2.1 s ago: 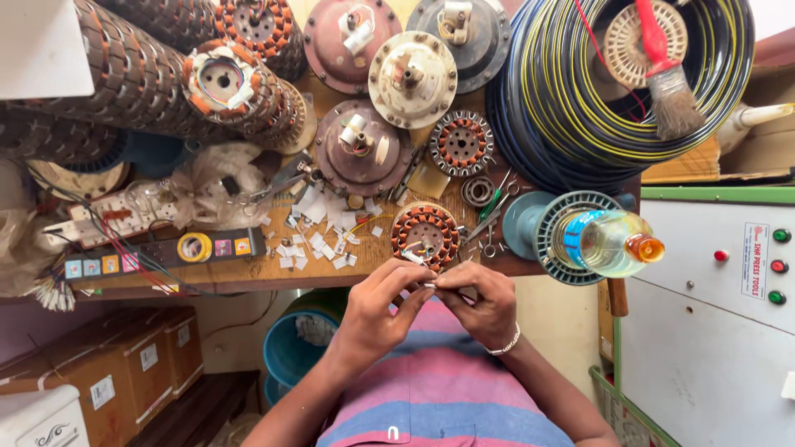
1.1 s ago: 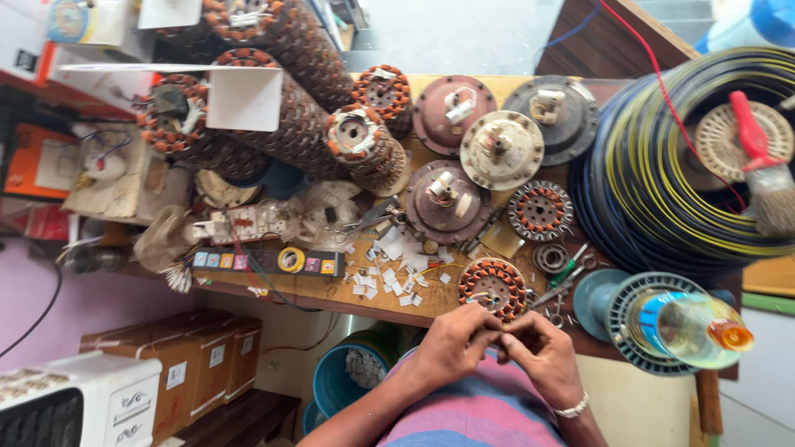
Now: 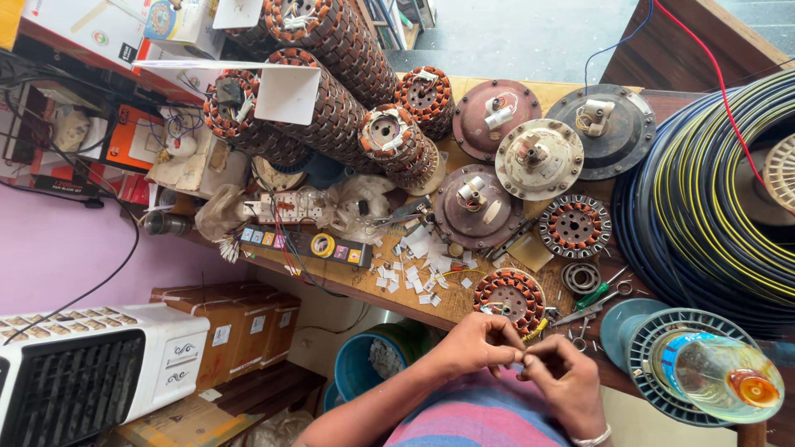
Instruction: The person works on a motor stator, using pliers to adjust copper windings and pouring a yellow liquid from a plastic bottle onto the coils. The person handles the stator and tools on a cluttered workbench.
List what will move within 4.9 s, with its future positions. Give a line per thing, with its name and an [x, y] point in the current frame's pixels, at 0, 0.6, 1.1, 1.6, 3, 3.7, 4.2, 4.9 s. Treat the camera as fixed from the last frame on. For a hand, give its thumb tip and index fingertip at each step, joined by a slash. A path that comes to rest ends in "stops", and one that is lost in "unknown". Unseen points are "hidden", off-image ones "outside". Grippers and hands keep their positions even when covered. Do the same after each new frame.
copper-wound stator with shaft and lead wires: [508, 302] [508, 302] [508, 302] [510, 309] [511, 309] [514, 309] [522, 315] [520, 311]
left hand: [519, 356]/[520, 352] [544, 356]/[542, 344] [496, 328]/[491, 303] [507, 335]/[510, 307] [507, 336]/[512, 309] [511, 314]/[510, 293] [546, 304]/[554, 289] [536, 298]/[552, 289]
right hand: [529, 360]/[530, 356] [551, 353]/[549, 350] [571, 328]/[575, 329] [548, 306]/[548, 300] [553, 329]/[543, 301] [571, 311]/[579, 292] [547, 313]/[557, 300] [542, 309]/[558, 296]

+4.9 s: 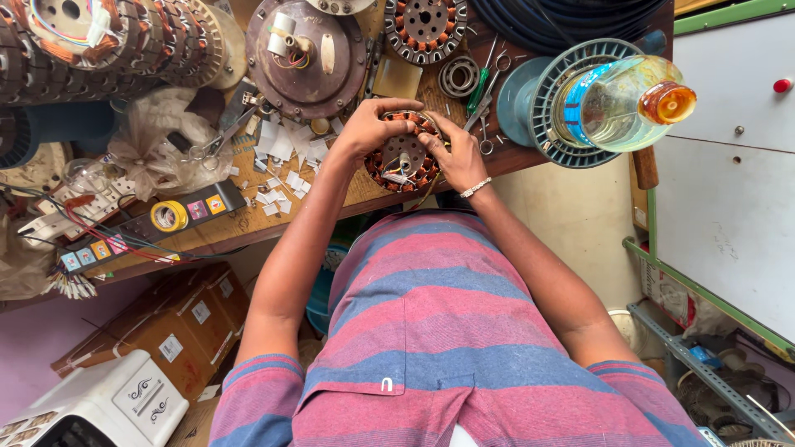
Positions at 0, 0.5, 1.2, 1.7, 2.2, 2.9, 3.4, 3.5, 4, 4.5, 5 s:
plastic bottle of yellow liquid with blue label: [606, 106] [606, 106] [611, 106] [668, 96] [523, 236] [528, 247] [521, 246] [513, 238] [463, 219] [440, 212] [440, 207]
left hand: [411, 128]/[421, 108] [367, 139]/[366, 108] [360, 182]/[362, 172] [368, 188]/[370, 178] [389, 181]/[377, 152] [430, 163]/[394, 136] [425, 164]/[392, 136] [410, 167]/[388, 141] [360, 191]/[358, 184] [376, 220]/[370, 206] [373, 215]/[369, 202]
right hand: [421, 135]/[430, 111] [497, 195]/[495, 184] [589, 145]/[738, 74] [654, 118]/[733, 60] [520, 245]/[595, 192] [517, 260]/[601, 217] [512, 255]/[588, 206] [500, 248]/[569, 197] [469, 232]/[491, 173] [461, 223]/[473, 160] [467, 216]/[472, 158]

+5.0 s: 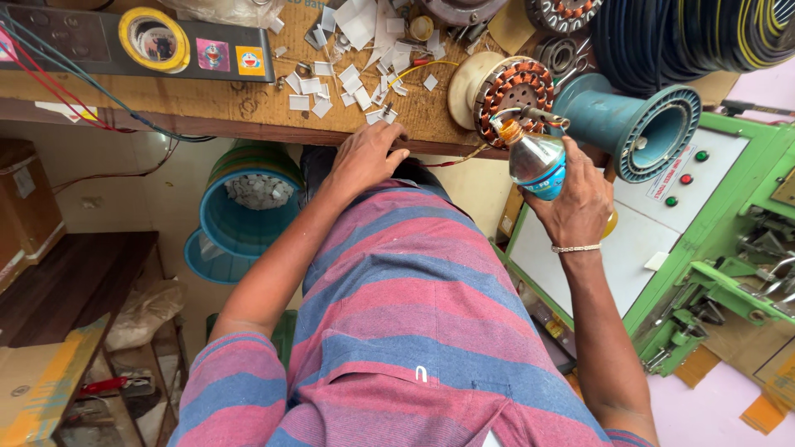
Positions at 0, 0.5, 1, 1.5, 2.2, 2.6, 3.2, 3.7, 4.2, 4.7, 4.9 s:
copper-wound stator with shaft and lead wires: [514, 101] [521, 107] [501, 93] [501, 93] [477, 111] [484, 113] [490, 111] stops
plastic bottle of yellow liquid with blue label: [553, 176] [564, 182] [588, 176] [572, 178] [565, 182] [561, 182] [570, 178] stops
left hand: [410, 152]/[405, 136] [518, 86]/[502, 61] [417, 145]/[411, 141] [420, 132]/[418, 124] [450, 100]/[437, 77] [456, 103]/[443, 80] [434, 115]/[434, 107] [439, 119]/[436, 107] [445, 127]/[437, 105] stops
right hand: [521, 189]/[569, 137] [526, 187]/[580, 144] [544, 182]/[597, 136] [531, 189]/[578, 138] [521, 194]/[575, 144] [521, 197]/[563, 143] [532, 191]/[563, 140] [534, 190]/[564, 138] [540, 188]/[559, 141] stops

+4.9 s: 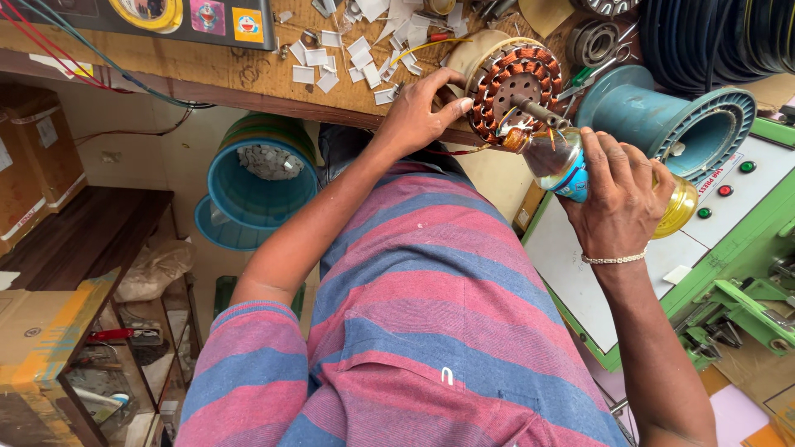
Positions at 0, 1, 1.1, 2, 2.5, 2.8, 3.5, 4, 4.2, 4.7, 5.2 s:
right hand: [560, 183]/[588, 135] [553, 182]/[587, 138] [550, 182]/[586, 139] [565, 176]/[597, 132] [559, 188]/[602, 140] [561, 189]/[597, 140] [564, 187]/[602, 145] [564, 186]/[604, 145] [553, 183]/[594, 144] [553, 180]/[601, 143] [559, 178]/[609, 139]

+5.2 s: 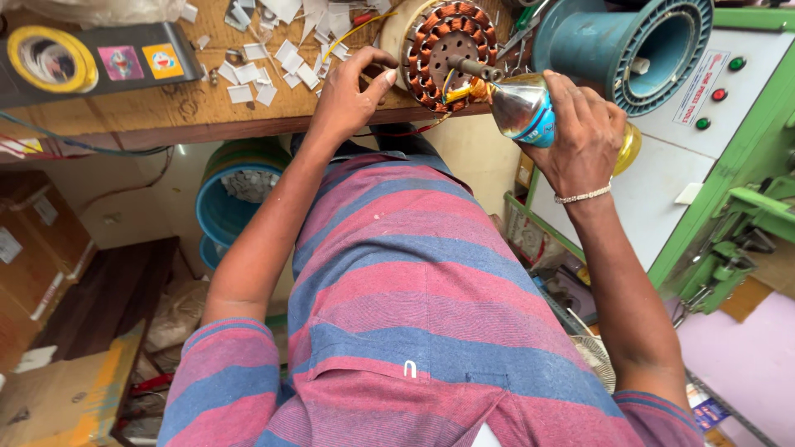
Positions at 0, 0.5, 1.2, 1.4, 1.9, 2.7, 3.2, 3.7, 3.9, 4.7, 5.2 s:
copper-wound stator with shaft and lead wires: [451, 56] [451, 56] [451, 56] [451, 56] [451, 56] [452, 52] [452, 53] [431, 49] [428, 54] [427, 4] [427, 4]
plastic bottle of yellow liquid with blue label: [550, 119] [539, 118] [545, 123] [541, 124] [532, 132] [537, 127] [540, 122] [663, 141] [747, 142] outside outside
left hand: [391, 74]/[390, 65] [396, 66]/[391, 61] [392, 74]/[390, 63] [391, 72]/[390, 62] [392, 72]/[391, 61] [405, 63]/[402, 52] [409, 50]/[389, 20] [404, 36]/outside [430, 15]/outside [317, 196]/[310, 191] [314, 198]/[316, 193]
right hand: [509, 131]/[547, 78] [503, 135]/[538, 77] [510, 134]/[546, 83] [509, 134]/[544, 86] [508, 138]/[535, 93] [507, 135]/[543, 89] [502, 142]/[550, 85] [619, 166]/[701, 117] [709, 169]/outside outside outside

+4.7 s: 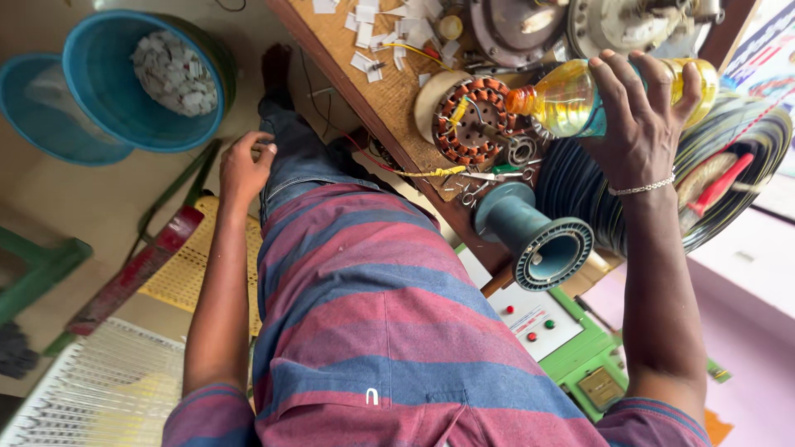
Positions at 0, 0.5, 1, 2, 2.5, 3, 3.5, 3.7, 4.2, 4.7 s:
copper-wound stator with shaft and lead wires: [477, 120] [477, 120] [477, 120] [482, 98] [499, 101] [493, 102] [465, 98] stops
plastic bottle of yellow liquid with blue label: [605, 97] [585, 111] [600, 144] [610, 193] [626, 213] [628, 203] [656, 146] [668, 133] [588, 130] [592, 129]
left hand: [274, 145]/[272, 135] [245, 147]/[248, 146] [241, 127]/[242, 126] [451, 82]/[493, 55] [472, 106]/[503, 69] [462, 93]/[493, 70] [341, 92]/[348, 79] [303, 113]/[305, 99] [229, 128]/[235, 121] [217, 112]/[226, 107]
right hand: [585, 128]/[603, 72] [555, 130]/[618, 78] [566, 158]/[653, 124] [575, 202]/[661, 192] [602, 234]/[651, 224] [612, 231]/[653, 233] [598, 166]/[712, 139] [611, 147]/[729, 113] [550, 150]/[631, 103] [559, 144]/[627, 102]

